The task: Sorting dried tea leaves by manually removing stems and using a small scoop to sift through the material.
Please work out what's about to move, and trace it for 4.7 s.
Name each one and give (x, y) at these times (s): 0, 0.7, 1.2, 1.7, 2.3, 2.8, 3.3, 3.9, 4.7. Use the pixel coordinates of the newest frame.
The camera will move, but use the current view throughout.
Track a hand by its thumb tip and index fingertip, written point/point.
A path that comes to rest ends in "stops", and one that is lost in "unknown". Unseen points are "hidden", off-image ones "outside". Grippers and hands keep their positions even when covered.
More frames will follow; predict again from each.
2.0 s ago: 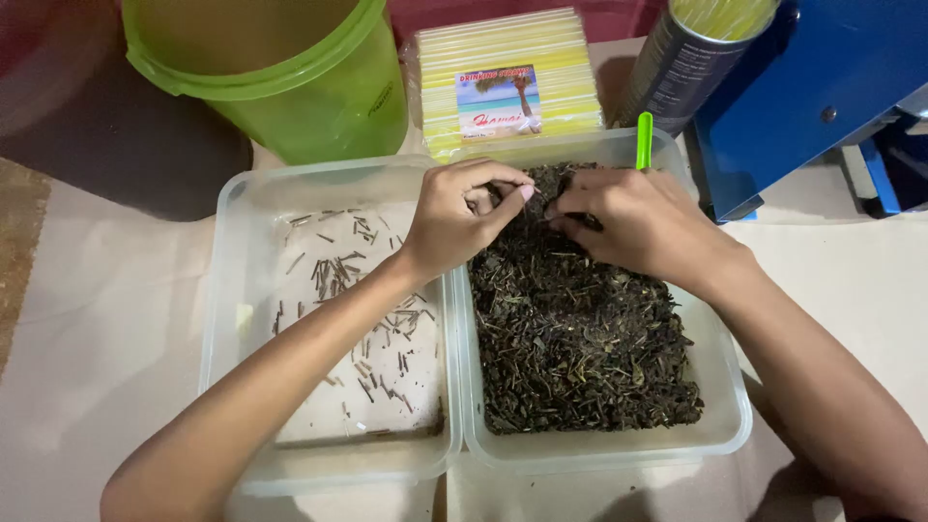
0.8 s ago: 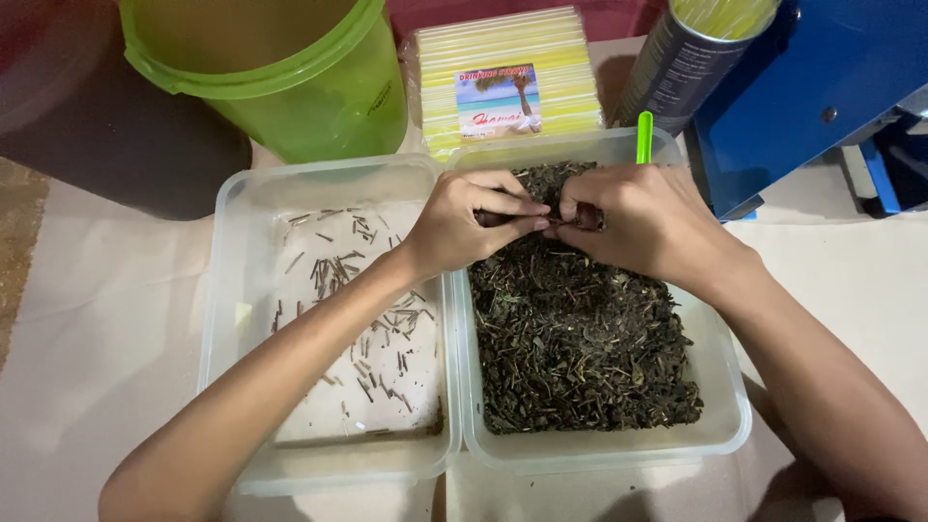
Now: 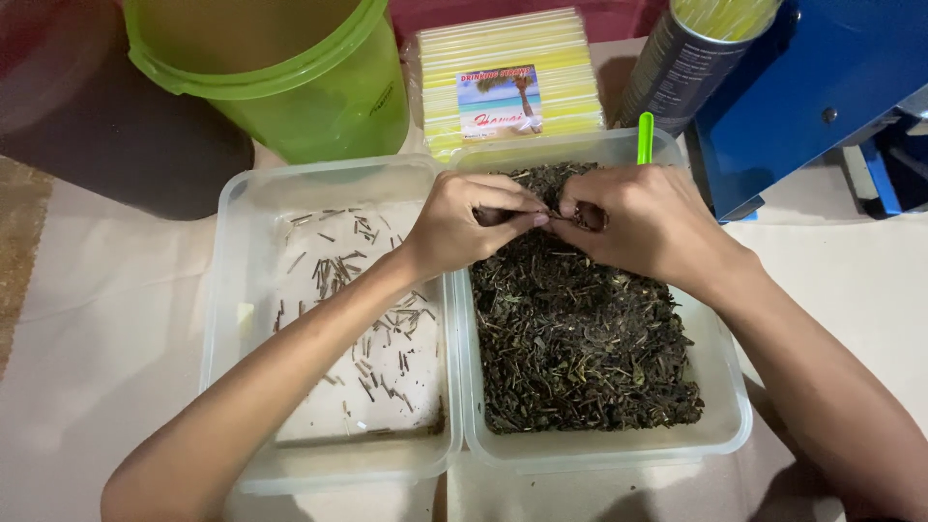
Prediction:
small green plastic scoop: (645, 142) (645, 142) (645, 142) (633, 187) (619, 143) (604, 165) (611, 170) (611, 181) (577, 149)
thin brown tea stem: (557, 218) (551, 215) (544, 214) hidden hidden hidden hidden hidden (513, 151)
left hand: (542, 218)/(550, 209) (541, 217)/(549, 207) (537, 215)/(547, 205) (535, 207)/(538, 202) (533, 204)/(538, 205) (530, 198)/(536, 204) (532, 202)/(538, 205) (521, 175)/(527, 169) (502, 153)/(501, 152)
right hand: (565, 229)/(584, 225) (566, 224)/(569, 224) (562, 234)/(567, 224) (625, 185)/(674, 170) (635, 155)/(639, 119) (599, 164)/(606, 152) (593, 178)/(612, 198) (588, 200)/(584, 199) (591, 155)/(592, 141)

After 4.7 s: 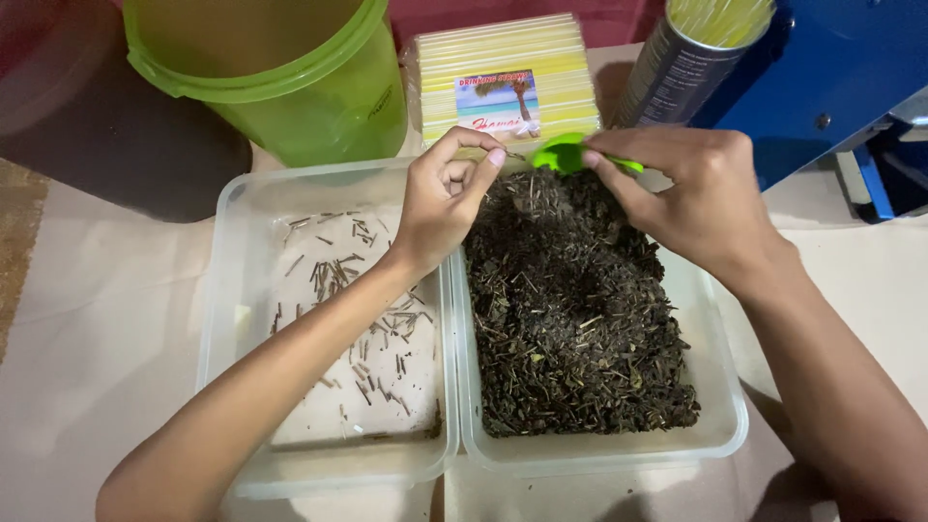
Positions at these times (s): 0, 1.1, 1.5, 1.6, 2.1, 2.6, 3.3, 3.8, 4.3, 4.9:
small green plastic scoop: (577, 154) (601, 176) (608, 182) (601, 185) hidden hidden (574, 188) (524, 170) (541, 187) (577, 230)
thin brown tea stem: (513, 155) (520, 168) (523, 165) (522, 167) (519, 167) (522, 168) (506, 150) (489, 142) (499, 147) (506, 151)
left hand: (502, 158)/(501, 156) (508, 168)/(514, 161) (512, 168)/(518, 164) (512, 169)/(517, 164) (508, 168)/(514, 165) (514, 175)/(520, 172) (494, 152)/(493, 156) (478, 149)/(474, 152) (481, 151)/(483, 149) (491, 153)/(491, 159)
right hand: (591, 160)/(591, 146) (601, 193)/(611, 205) (602, 184)/(591, 172) (604, 185)/(594, 171) (605, 199)/(607, 196) (595, 184)/(582, 187) (599, 196)/(575, 178) (558, 196)/(527, 150) (571, 200)/(537, 185) (595, 225)/(575, 215)

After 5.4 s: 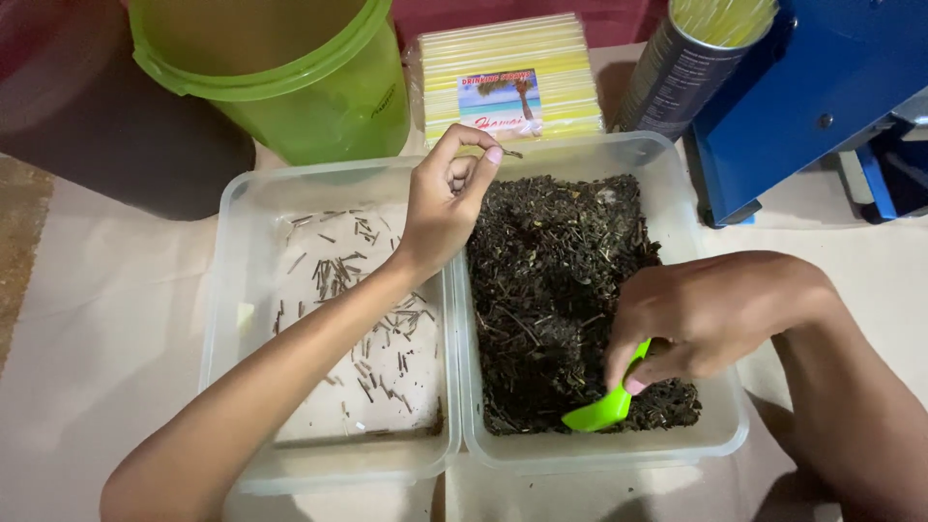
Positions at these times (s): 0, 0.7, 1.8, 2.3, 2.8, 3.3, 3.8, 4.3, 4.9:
small green plastic scoop: (615, 397) (546, 373) (646, 392) (552, 394) (559, 298) (604, 184) (638, 205) (636, 156) (636, 156)
right hand: (629, 390)/(606, 395) (572, 370)/(563, 373) (672, 385)/(643, 367) (583, 378)/(582, 384) (589, 304)/(569, 307) (609, 208)/(599, 162) (641, 177)/(690, 149) (526, 255)/(527, 221) (528, 235)/(534, 229)

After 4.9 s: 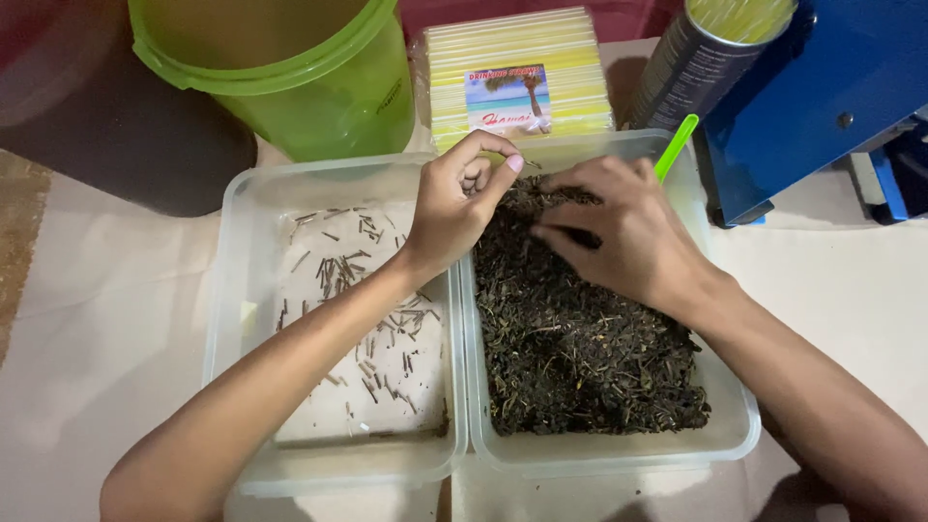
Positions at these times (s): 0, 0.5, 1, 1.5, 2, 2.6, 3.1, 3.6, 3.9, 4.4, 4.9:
right hand: (539, 235)/(545, 230) (560, 213)/(559, 218) (550, 228)/(537, 216) (539, 251)/(530, 247) (542, 247)/(531, 242) (553, 248)/(543, 242) (557, 273)/(548, 257) (546, 303)/(533, 295) (543, 287)/(527, 285) (548, 296)/(527, 271) (541, 252)/(528, 237)

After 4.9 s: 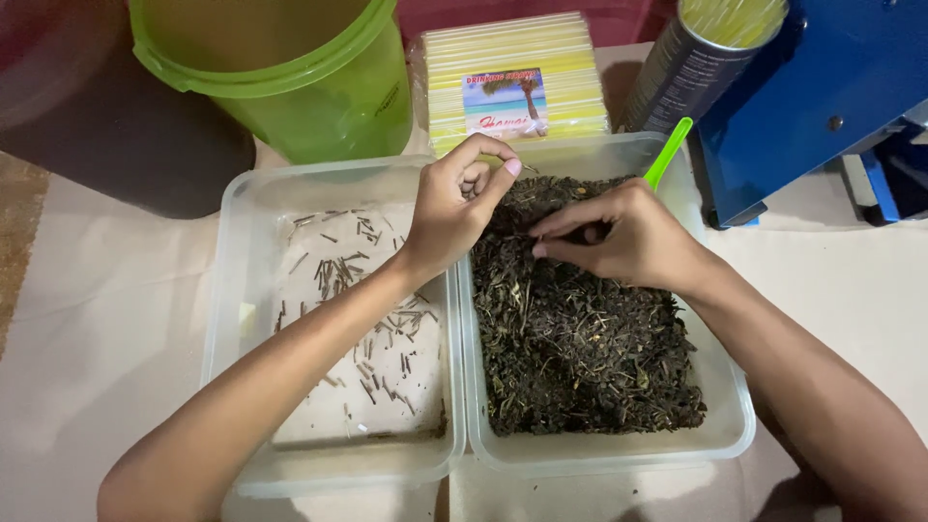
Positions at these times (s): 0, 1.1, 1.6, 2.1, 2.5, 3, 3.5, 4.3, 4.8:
right hand: (538, 252)/(525, 238) (549, 231)/(543, 234) (574, 205)/(569, 205) (538, 245)/(527, 231) (536, 265)/(529, 253) (530, 295)/(526, 286) (536, 312)/(530, 305) (538, 293)/(527, 283) (540, 273)/(535, 268)

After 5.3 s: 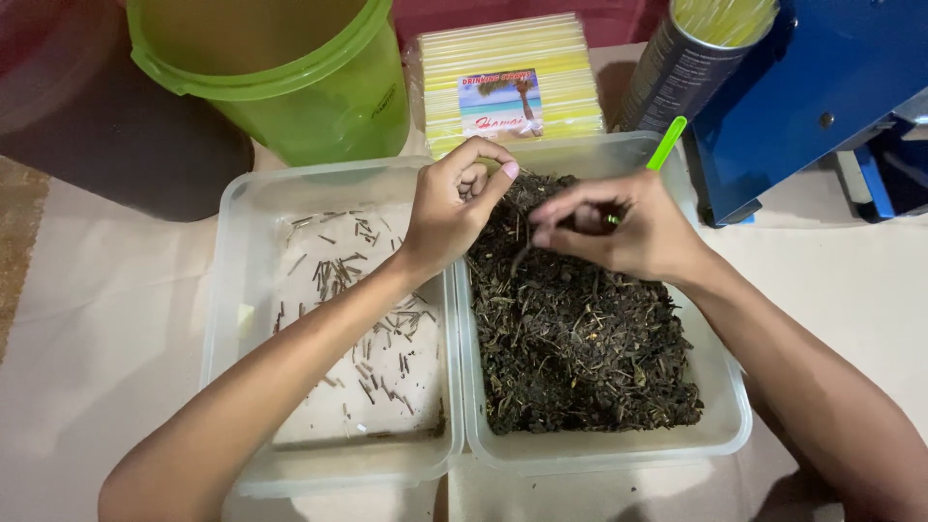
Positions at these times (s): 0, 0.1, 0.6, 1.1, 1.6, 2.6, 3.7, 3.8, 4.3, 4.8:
thin brown tea stem: (525, 170) (526, 169) (526, 171) (525, 171) (525, 172) (524, 170) (523, 169) (523, 170) (524, 171) (540, 181)
left hand: (514, 169)/(518, 169) (518, 167)/(522, 170) (512, 169)/(516, 171) (514, 169)/(519, 171) (512, 170)/(516, 171) (510, 169)/(515, 170) (512, 168)/(516, 170) (511, 168)/(515, 170) (511, 169)/(515, 171) (522, 191)/(527, 185)
right hand: (547, 245)/(536, 231) (538, 271)/(524, 264) (563, 197)/(557, 201) (570, 203)/(568, 196) (558, 235)/(543, 238) (577, 203)/(582, 195) (550, 239)/(544, 226) (550, 239)/(546, 228) (562, 209)/(564, 205) (560, 188)/(551, 182)

